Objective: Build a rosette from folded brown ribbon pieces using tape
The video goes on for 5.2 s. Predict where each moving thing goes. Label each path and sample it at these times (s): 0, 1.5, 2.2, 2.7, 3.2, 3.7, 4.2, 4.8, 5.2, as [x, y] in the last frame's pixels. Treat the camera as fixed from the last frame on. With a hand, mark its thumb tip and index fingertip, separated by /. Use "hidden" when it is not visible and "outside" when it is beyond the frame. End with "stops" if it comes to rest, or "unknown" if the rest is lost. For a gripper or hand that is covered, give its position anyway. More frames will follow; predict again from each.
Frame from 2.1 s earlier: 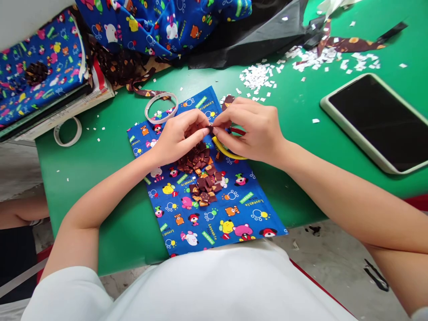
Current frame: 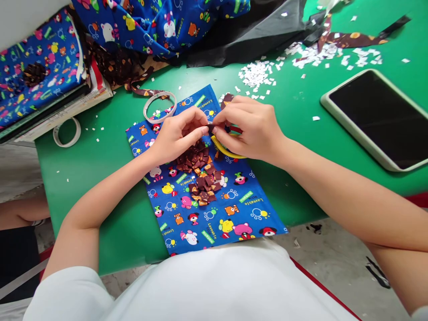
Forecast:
left hand: [216, 131]/[206, 130] [215, 128]/[204, 134] [211, 128]/[204, 135] [208, 131]/[205, 136] [213, 132]/[205, 137] stops
right hand: [214, 126]/[215, 132] [219, 122]/[219, 129] [219, 127]/[219, 126] stops

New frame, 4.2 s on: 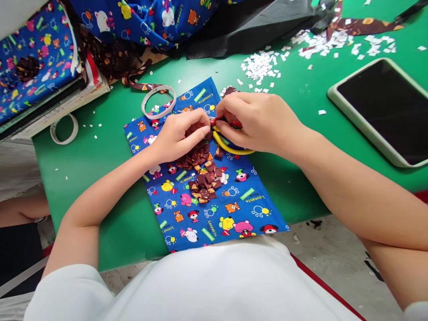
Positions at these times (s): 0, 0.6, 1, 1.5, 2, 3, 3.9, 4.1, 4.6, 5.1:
white tape roll: [158, 102] [158, 102] [158, 102] [158, 102] [158, 102] [158, 102] [159, 102] [165, 86] [163, 90] [171, 90]
red and yellow scissors: [220, 131] [220, 131] [220, 131] [220, 131] [220, 131] [222, 129] [216, 125] [220, 114] [221, 112] [216, 121]
left hand: [214, 128]/[205, 135] [216, 129]/[206, 136] [217, 129]/[207, 136] [217, 130]/[208, 136] [218, 131]/[208, 136] [200, 129]/[210, 127] [164, 119]/[163, 114] [170, 111]/[169, 108] [178, 115]/[169, 104] [180, 121]/[172, 112]
right hand: [220, 123]/[216, 121] [220, 122]/[215, 120] [220, 124]/[218, 119] [220, 123]/[220, 117] [218, 128]/[218, 119] [227, 130]/[217, 122] [221, 130]/[232, 124] [229, 124]/[238, 117] [225, 124]/[232, 115] [218, 128]/[222, 118]

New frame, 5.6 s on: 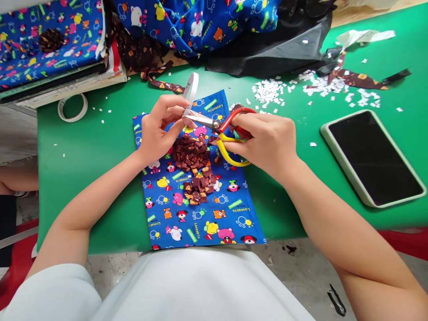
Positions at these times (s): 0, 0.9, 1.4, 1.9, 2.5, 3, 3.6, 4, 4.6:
white tape roll: [191, 93] [176, 94] [161, 98] stops
red and yellow scissors: [220, 131] [220, 131] [249, 103] [232, 131] [212, 126] stops
brown patterned ribbon strip: [238, 110] [238, 110] [238, 110] [238, 110] [237, 112] [249, 106] [227, 130] stops
left hand: [193, 121]/[186, 110] [180, 117]/[187, 117] [183, 114]/[184, 116] [187, 120]/[186, 119] [194, 121]/[188, 122] [194, 122]/[189, 123] [213, 146]/[209, 146] [212, 142]/[207, 142] [212, 138]/[204, 140]
right hand: [218, 136]/[232, 134] [222, 135]/[232, 133] [245, 115]/[253, 110] [237, 142]/[247, 137] [232, 120]/[229, 120] [255, 97]/[247, 106] [204, 141]/[214, 144] [205, 146]/[212, 142] [213, 141]/[212, 147]

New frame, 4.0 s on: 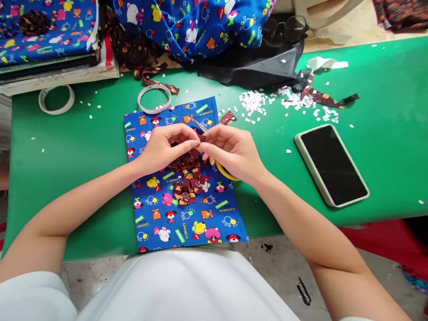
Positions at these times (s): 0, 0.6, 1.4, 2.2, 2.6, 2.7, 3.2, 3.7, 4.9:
brown patterned ribbon strip: [214, 132] [213, 133] [213, 134] [213, 133] [220, 125] stops
left hand: [202, 144]/[198, 144] [203, 140]/[195, 142] [197, 143]/[194, 143] [196, 145]/[192, 150] [194, 146]/[193, 151] [194, 147]/[193, 152] [193, 148]/[191, 153] [194, 148]/[192, 153] [198, 144]/[194, 149]
right hand: [196, 147]/[203, 144] [203, 143]/[202, 149] [202, 146]/[198, 151] [202, 146]/[199, 151] [200, 146]/[200, 151] [200, 146]/[201, 153] [195, 146]/[207, 161] [199, 144]/[206, 160] [203, 143]/[200, 149]

